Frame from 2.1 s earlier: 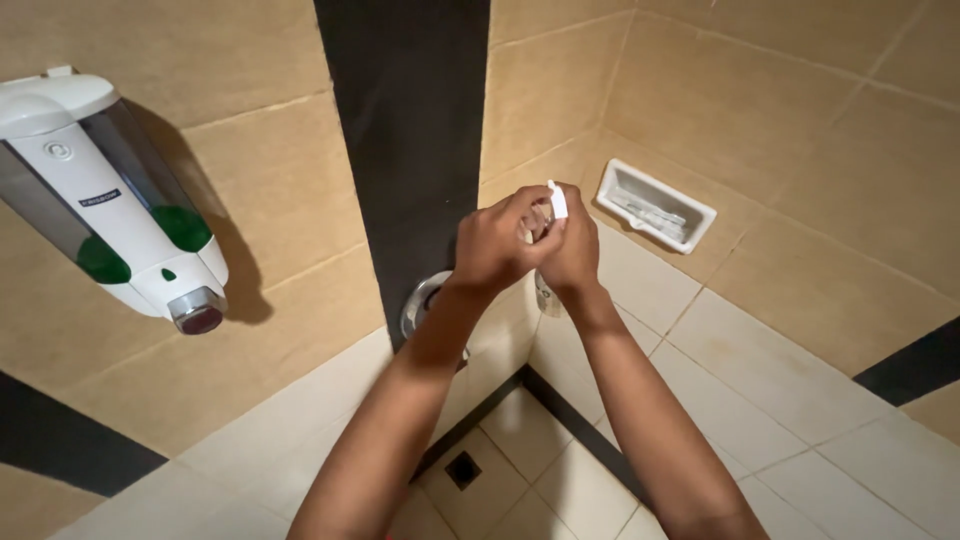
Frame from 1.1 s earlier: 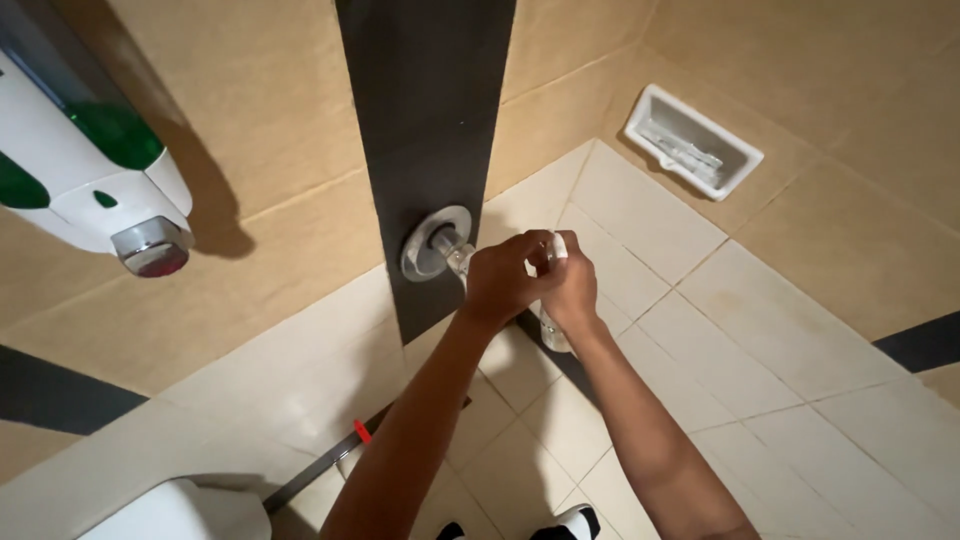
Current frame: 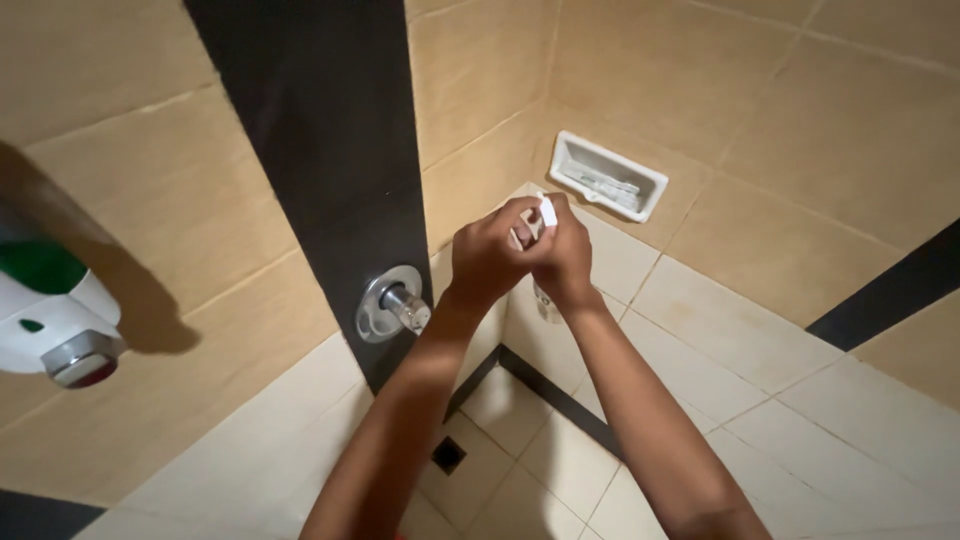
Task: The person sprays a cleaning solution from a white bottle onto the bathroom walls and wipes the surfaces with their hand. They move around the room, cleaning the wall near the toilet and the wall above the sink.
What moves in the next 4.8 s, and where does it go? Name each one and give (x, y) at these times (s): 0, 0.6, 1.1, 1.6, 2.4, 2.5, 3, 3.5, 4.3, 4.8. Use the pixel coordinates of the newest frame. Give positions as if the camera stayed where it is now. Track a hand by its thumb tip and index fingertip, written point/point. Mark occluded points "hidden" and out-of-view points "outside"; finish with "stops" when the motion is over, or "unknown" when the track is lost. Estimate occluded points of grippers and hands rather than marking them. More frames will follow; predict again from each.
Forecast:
clear spray bottle with white trigger: (547, 260) (641, 217) (708, 209) (775, 230) (757, 246) (767, 249) (867, 260) (935, 300) (821, 348) (804, 364)
left hand: (553, 227)/(540, 203) (654, 185)/(644, 158) (721, 172)/(711, 148) (792, 192)/(787, 166) (760, 224)/(757, 193) (768, 233)/(768, 199) (868, 245)/(888, 198) (906, 324)/(944, 245) (861, 365)/(868, 322) (842, 375)/(861, 348)
right hand: (521, 223)/(538, 209) (616, 177)/(630, 162) (673, 169)/(697, 155) (749, 192)/(763, 178) (731, 217)/(749, 208) (744, 221)/(762, 210) (843, 221)/(871, 211) (928, 252)/(943, 261) (855, 341)/(892, 324) (847, 371)/(896, 348)

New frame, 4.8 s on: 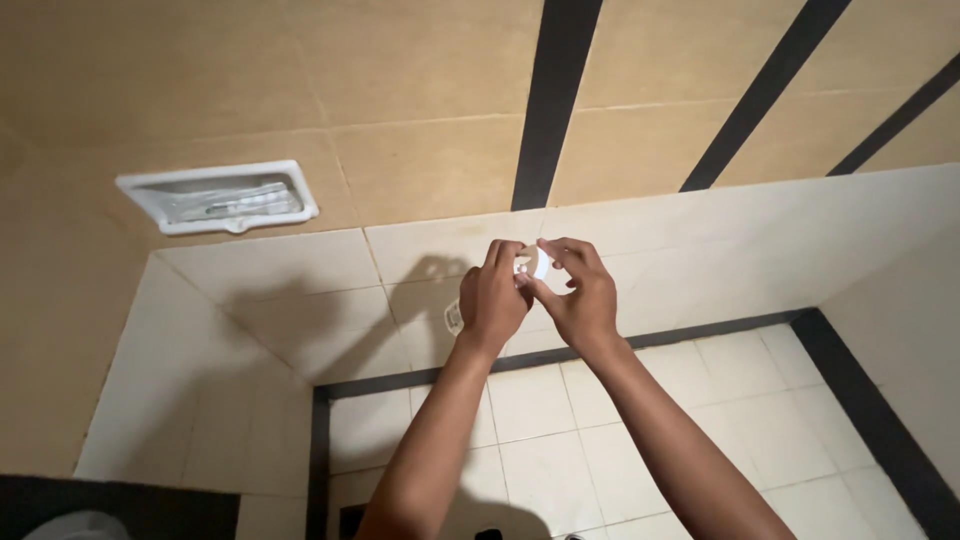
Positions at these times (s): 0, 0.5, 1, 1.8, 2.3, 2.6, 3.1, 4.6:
clear spray bottle with white trigger: (497, 293) (505, 303) (539, 294) (659, 243) (630, 265) (618, 293) (624, 319) (735, 253)
left hand: (525, 276)/(522, 247) (534, 291)/(530, 261) (570, 279)/(565, 252) (702, 237)/(704, 204) (672, 259)/(671, 233) (655, 290)/(656, 261) (657, 318)/(659, 287) (781, 249)/(803, 220)
right hand: (524, 280)/(539, 239) (533, 291)/(546, 255) (571, 280)/(583, 245) (706, 243)/(743, 203) (677, 263)/(706, 227) (665, 292)/(688, 259) (671, 317)/(689, 286) (826, 263)/(860, 236)

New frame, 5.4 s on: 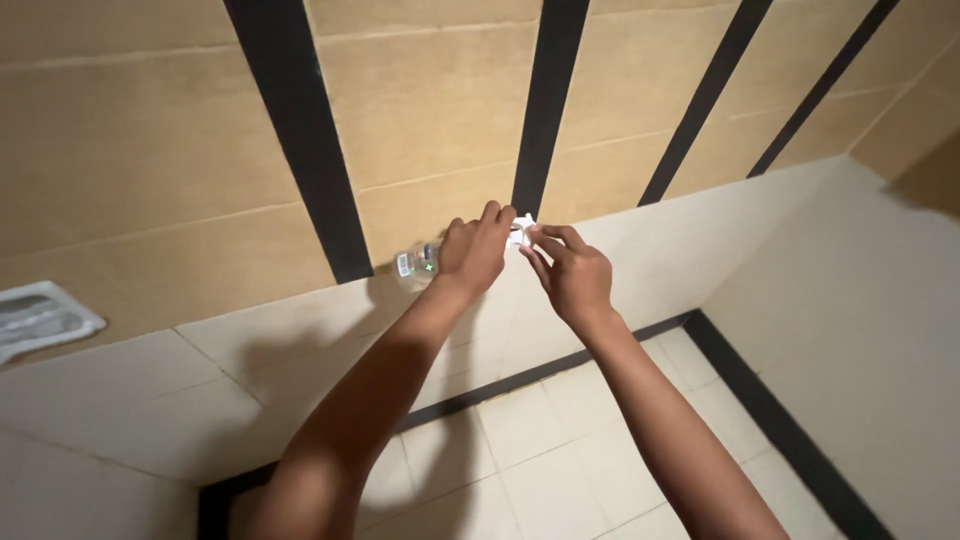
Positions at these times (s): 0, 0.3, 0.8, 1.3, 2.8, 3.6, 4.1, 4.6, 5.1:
clear spray bottle with white trigger: (461, 251) (461, 230) (429, 214) (439, 211) (424, 262) (492, 275) (546, 288) (464, 328) (402, 334)
left hand: (493, 241)/(505, 219) (488, 221)/(499, 198) (459, 202)/(466, 181) (469, 196)/(477, 176) (458, 249)/(455, 232) (506, 252)/(494, 226) (510, 221)/(505, 184) (358, 221)/(358, 173) (306, 218)/(308, 169)
right hand: (525, 247)/(532, 235) (523, 224)/(529, 212) (488, 201)/(495, 190) (499, 199)/(505, 182) (468, 250)/(475, 233) (470, 302)/(483, 261) (530, 279)/(561, 234) (443, 304)/(450, 277) (381, 302)/(395, 274)

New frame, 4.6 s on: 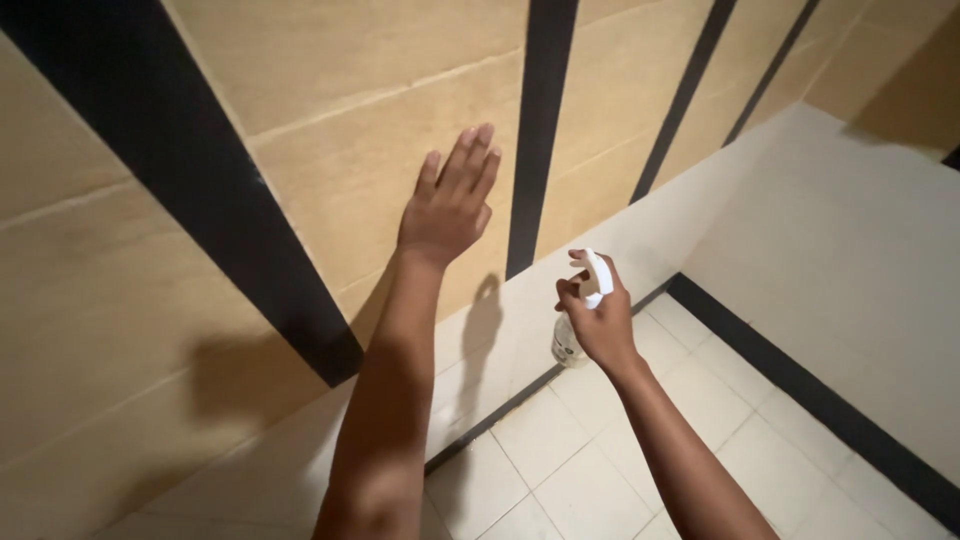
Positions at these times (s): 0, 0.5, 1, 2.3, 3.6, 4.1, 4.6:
clear spray bottle with white trigger: (581, 312) (525, 310) (518, 307) (537, 298) (520, 303) (504, 280) (502, 335)
left hand: (482, 192)/(494, 142) (439, 184)/(452, 134) (389, 187)/(392, 141) (436, 165)/(441, 120) (412, 183)/(414, 136) (391, 186)/(393, 141) (400, 173)/(403, 127)
right hand: (562, 285)/(571, 258) (508, 275)/(523, 248) (485, 270)/(507, 261) (503, 259)/(524, 260) (487, 258)/(507, 259) (469, 239)/(490, 242) (468, 298)/(487, 304)

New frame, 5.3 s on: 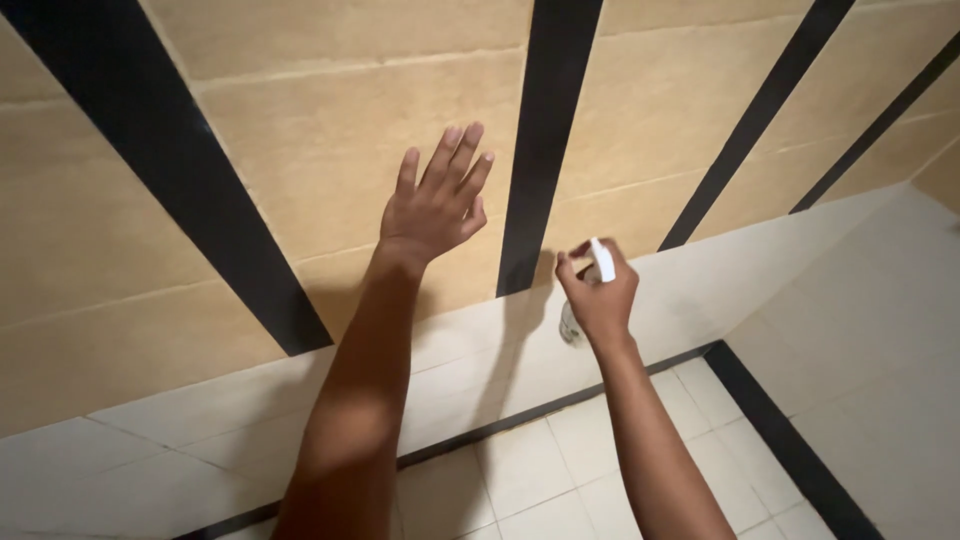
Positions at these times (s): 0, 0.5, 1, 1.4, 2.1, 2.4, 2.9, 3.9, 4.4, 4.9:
clear spray bottle with white trigger: (585, 294) (564, 244) (539, 212) (530, 217) (553, 220) (551, 210) (521, 224) (533, 250) (518, 274) (524, 274)
left hand: (476, 192)/(485, 149) (446, 193)/(450, 153) (421, 202)/(408, 155) (554, 237)/(511, 176) (565, 213)/(554, 168) (568, 196)/(549, 165) (536, 209)/(515, 181) (548, 236)/(528, 214) (531, 264)/(516, 241) (538, 261)/(523, 241)
right hand: (560, 256)/(577, 262) (534, 202)/(548, 192) (513, 169)/(524, 141) (515, 186)/(515, 175) (594, 176)/(598, 134) (566, 150)/(564, 111) (561, 139)/(560, 101) (579, 149)/(581, 108) (599, 135)/(603, 92) (600, 140)/(602, 99)

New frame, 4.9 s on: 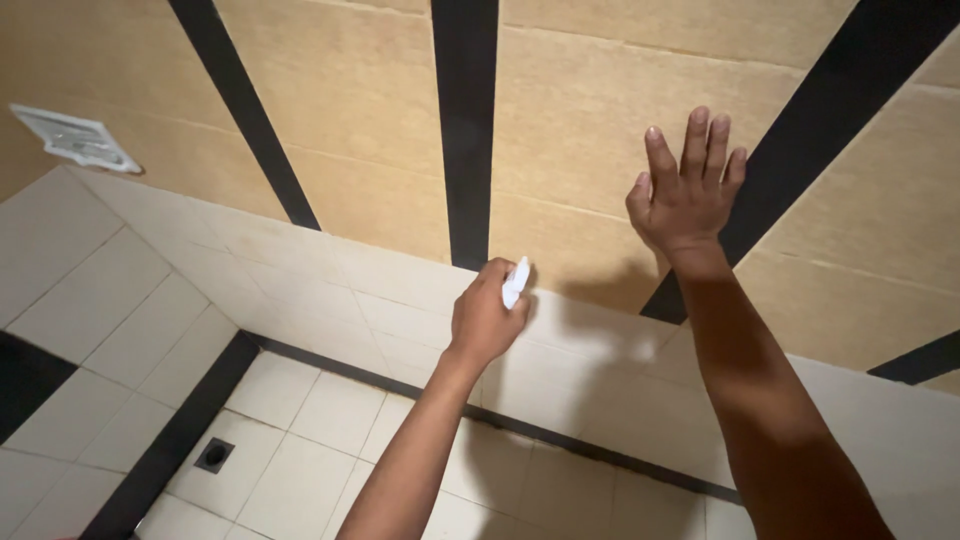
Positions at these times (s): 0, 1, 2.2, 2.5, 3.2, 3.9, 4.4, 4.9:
clear spray bottle with white trigger: (502, 306) (556, 267) (654, 324) (657, 358) (708, 280) (705, 303) (679, 346) (713, 290)
left hand: (522, 297)/(513, 270) (583, 237)/(563, 216) (563, 181)/(600, 131) (563, 177)/(610, 129) (562, 180)/(602, 134) (620, 187)/(652, 123) (615, 167)/(653, 99) (608, 150)/(636, 92)
right hand: (647, 172)/(652, 123) (516, 304)/(566, 237) (633, 279)/(662, 276) (625, 318)/(651, 319) (685, 228)/(704, 234) (677, 258)/(698, 260) (651, 314)/(668, 308) (691, 254)/(706, 260)

